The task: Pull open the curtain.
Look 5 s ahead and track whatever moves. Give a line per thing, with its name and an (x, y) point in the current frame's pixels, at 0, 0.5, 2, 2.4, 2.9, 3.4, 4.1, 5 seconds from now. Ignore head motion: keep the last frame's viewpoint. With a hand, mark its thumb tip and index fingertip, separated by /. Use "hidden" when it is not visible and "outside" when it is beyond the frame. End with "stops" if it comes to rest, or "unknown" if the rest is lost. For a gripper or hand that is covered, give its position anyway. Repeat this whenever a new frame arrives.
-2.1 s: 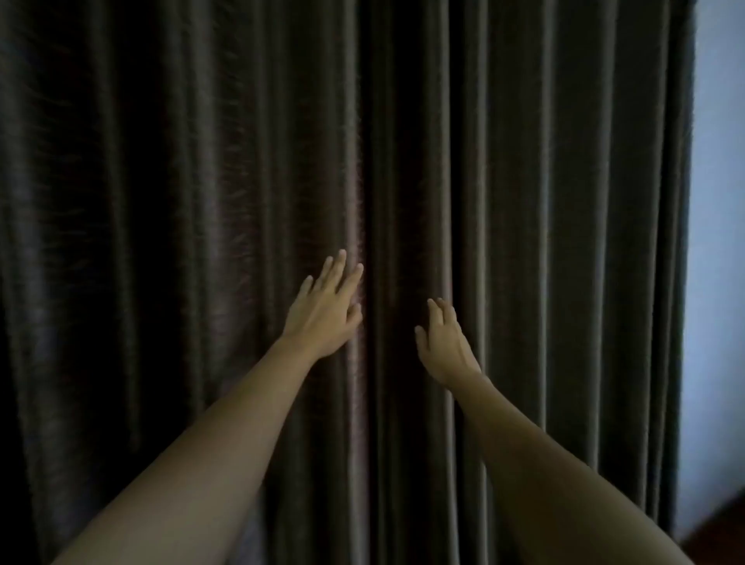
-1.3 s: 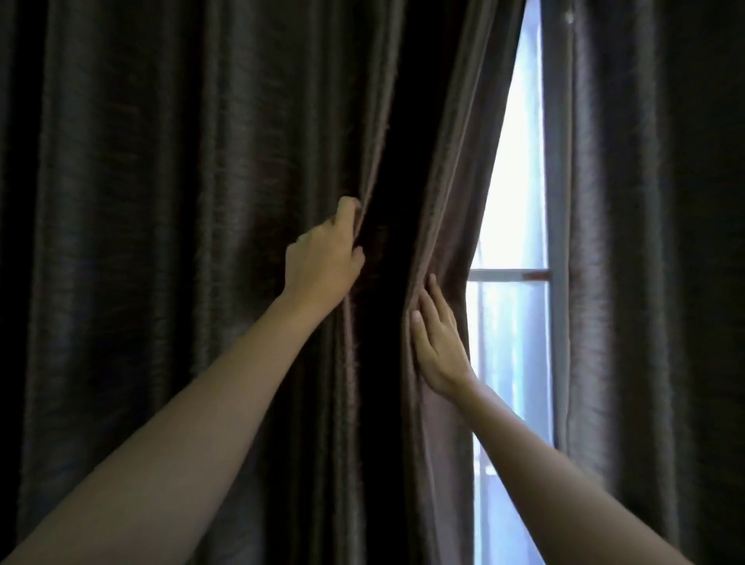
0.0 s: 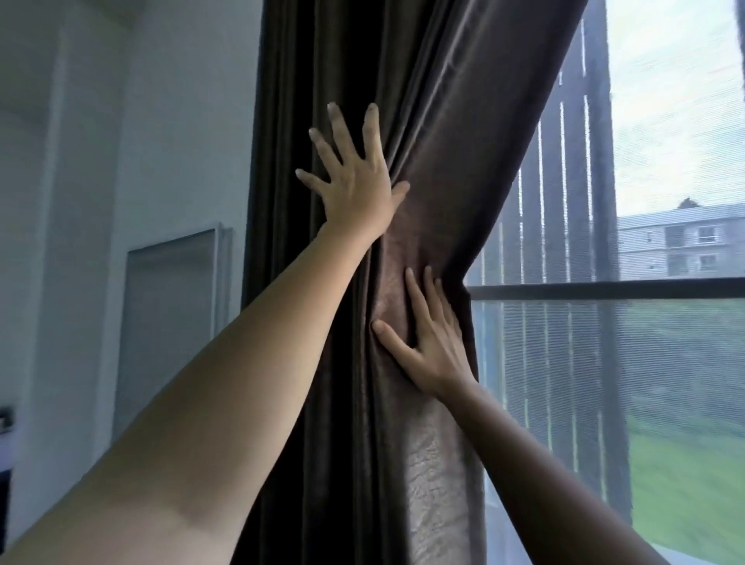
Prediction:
brown curtain panel: (378, 268) (306, 248) (287, 228) (319, 214) stops
left hand: (402, 186)/(359, 109) (290, 206)/(232, 165) (296, 226)/(246, 176) (439, 181)/(427, 112) outside unknown
right hand: (373, 324)/(404, 264) (264, 314)/(294, 269) (327, 183)/(329, 154) (621, 141)/(663, 60) unknown

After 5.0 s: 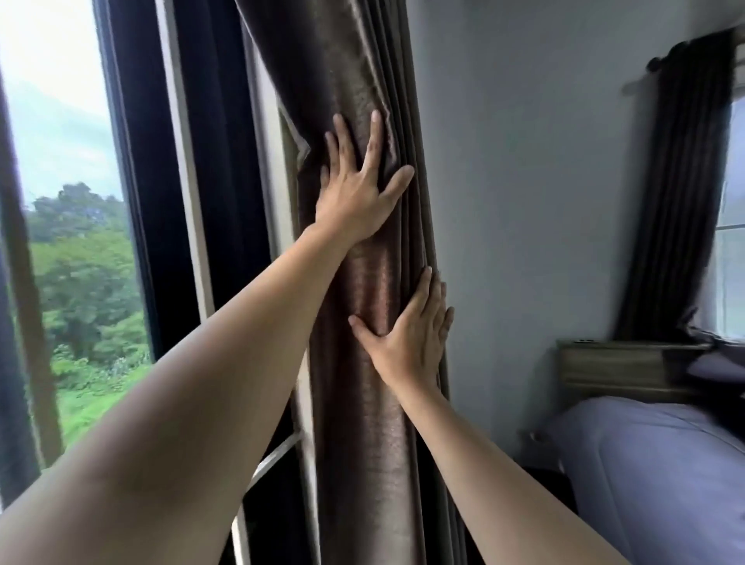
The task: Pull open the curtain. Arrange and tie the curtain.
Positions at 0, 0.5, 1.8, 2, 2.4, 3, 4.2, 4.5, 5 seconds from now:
brown curtain panel: (372, 274) (382, 274) (461, 328) (470, 366) (479, 421) (451, 436) (498, 476) (512, 504) (486, 496)
left hand: (411, 169)/(375, 114) (411, 186)/(383, 143) (404, 267)/(363, 232) (376, 339)/(321, 327) (361, 462)/(335, 445) outside (371, 529)/(384, 514) (403, 521)/(398, 514) (379, 529)/(389, 519)
right hand: (351, 314)/(431, 268) (364, 294)/(424, 255) (432, 413)/(428, 317) (453, 448)/(422, 349) (451, 454)/(398, 398) outside outside outside outside/(386, 532)

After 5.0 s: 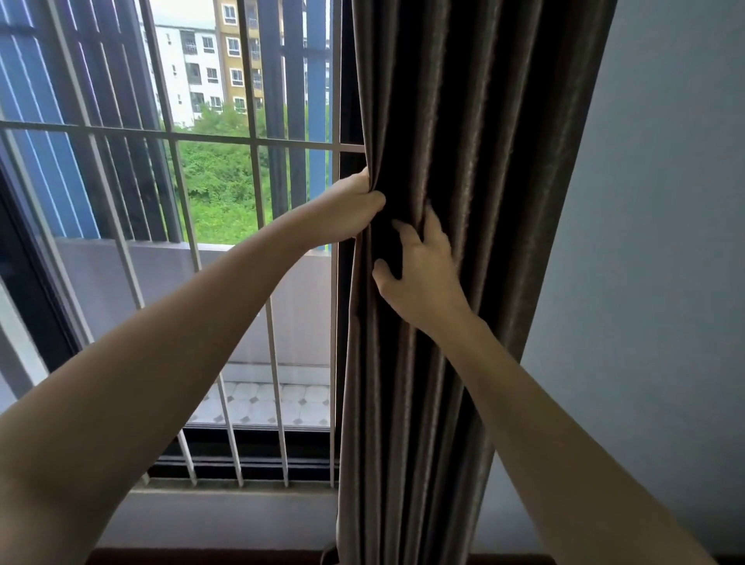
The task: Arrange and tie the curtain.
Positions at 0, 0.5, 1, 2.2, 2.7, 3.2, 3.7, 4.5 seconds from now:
brown curtain panel: (454, 221) (450, 227) (462, 226) (461, 231) (455, 222) (460, 222) (457, 232) (465, 234)
left hand: (376, 200)/(393, 206) (375, 202)/(388, 212) (419, 202)/(410, 213) (407, 203)/(390, 225) (408, 216)/(397, 232) (403, 217)/(398, 232) (407, 211)/(398, 227) (423, 226)/(413, 225)
right hand: (379, 264)/(393, 221) (377, 345)/(370, 295) (370, 357)/(363, 317) (379, 372)/(381, 320) (442, 264)/(442, 229) (416, 351)/(408, 312) (410, 376)/(399, 329) (498, 242)/(570, 193)

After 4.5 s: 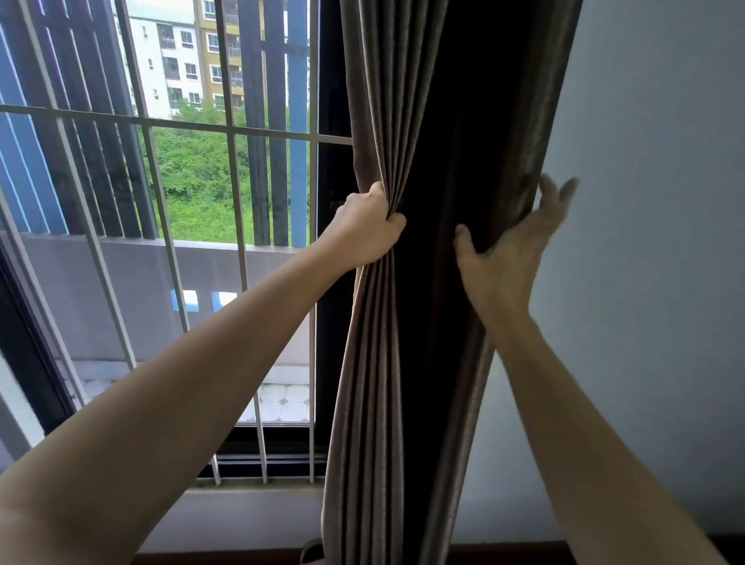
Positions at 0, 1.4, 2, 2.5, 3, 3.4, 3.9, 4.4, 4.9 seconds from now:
brown curtain panel: (436, 221) (414, 198) (403, 180) (400, 191) (411, 182) (419, 191) (450, 206) (489, 240) (547, 257)
brown fabric curtain tieback: hidden hidden hidden hidden hidden (438, 332) (438, 332) (438, 332) (428, 392)
left hand: (397, 214)/(387, 213) (395, 224)/(397, 223) (385, 229)/(401, 234) (375, 220)/(360, 224) (392, 218)/(379, 213) (413, 225)/(421, 221) (413, 219)/(413, 224) (395, 321)/(397, 323) (431, 348)/(425, 346)
right hand: (467, 229)/(534, 182) (401, 290)/(401, 258) (445, 199)/(389, 213) (432, 209)/(395, 221) (359, 294)/(386, 252) (344, 292)/(390, 250) (416, 309)/(421, 281) (455, 310)/(463, 290) (520, 297)/(518, 281)

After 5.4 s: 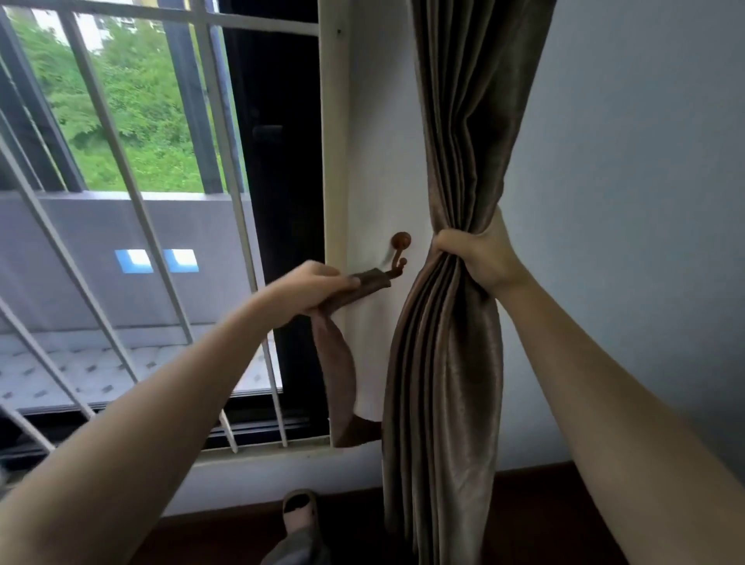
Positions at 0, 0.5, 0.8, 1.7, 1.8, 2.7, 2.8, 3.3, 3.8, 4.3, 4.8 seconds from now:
brown curtain panel: (466, 186) (374, 166) (357, 140) (356, 110) (359, 115) (354, 127) (354, 129) (355, 128) (355, 122) (359, 126) (358, 129)
brown fabric curtain tieback: (333, 355) (245, 388) (315, 449) (412, 353) (407, 331) (403, 319) (402, 329) (404, 303) (357, 304) (348, 301) (341, 301)
left hand: (360, 283)/(348, 300) (344, 310)/(329, 315) (365, 305)/(364, 309) (400, 255)/(345, 229) (394, 254)/(355, 234) (385, 252)/(345, 229) (384, 252)/(345, 229) (388, 277)/(352, 231) (350, 275)/(364, 228) (355, 264)/(355, 249) (346, 256)/(342, 257)
right hand: (430, 243)/(437, 223) (337, 245)/(353, 215) (311, 199)/(366, 138) (316, 187)/(336, 142) (318, 189)/(336, 144) (405, 299)/(396, 251) (386, 304)/(387, 260) (392, 246)/(393, 239) (352, 309)/(351, 246) (347, 308)/(346, 250) (345, 306)/(348, 246)

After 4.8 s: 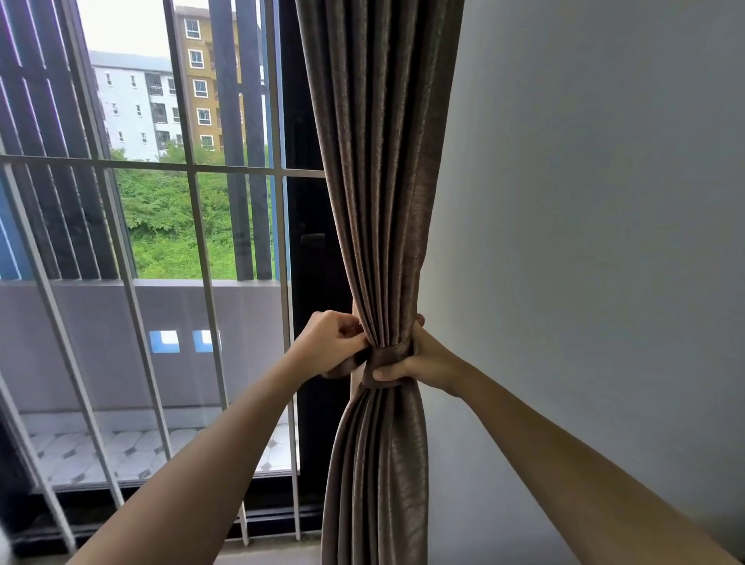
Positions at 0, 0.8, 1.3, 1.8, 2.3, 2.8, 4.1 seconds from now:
brown curtain panel: (384, 239) (376, 244) (378, 241) (374, 243) stops
brown fabric curtain tieback: (380, 365) (369, 363) (372, 360) (371, 360) (369, 354) (376, 356) (401, 350)
left hand: (373, 334)/(370, 334) (358, 333)/(366, 326) (352, 326)/(357, 326) (344, 333)/(339, 320) (340, 349)/(329, 348) (329, 369)/(309, 378) (380, 334)/(375, 326)
right hand: (374, 376)/(374, 325) (371, 374)/(370, 333) (376, 371)/(374, 321) (365, 375)/(372, 313) (362, 362)/(378, 317) (414, 378)/(410, 338) (434, 352)/(432, 330)

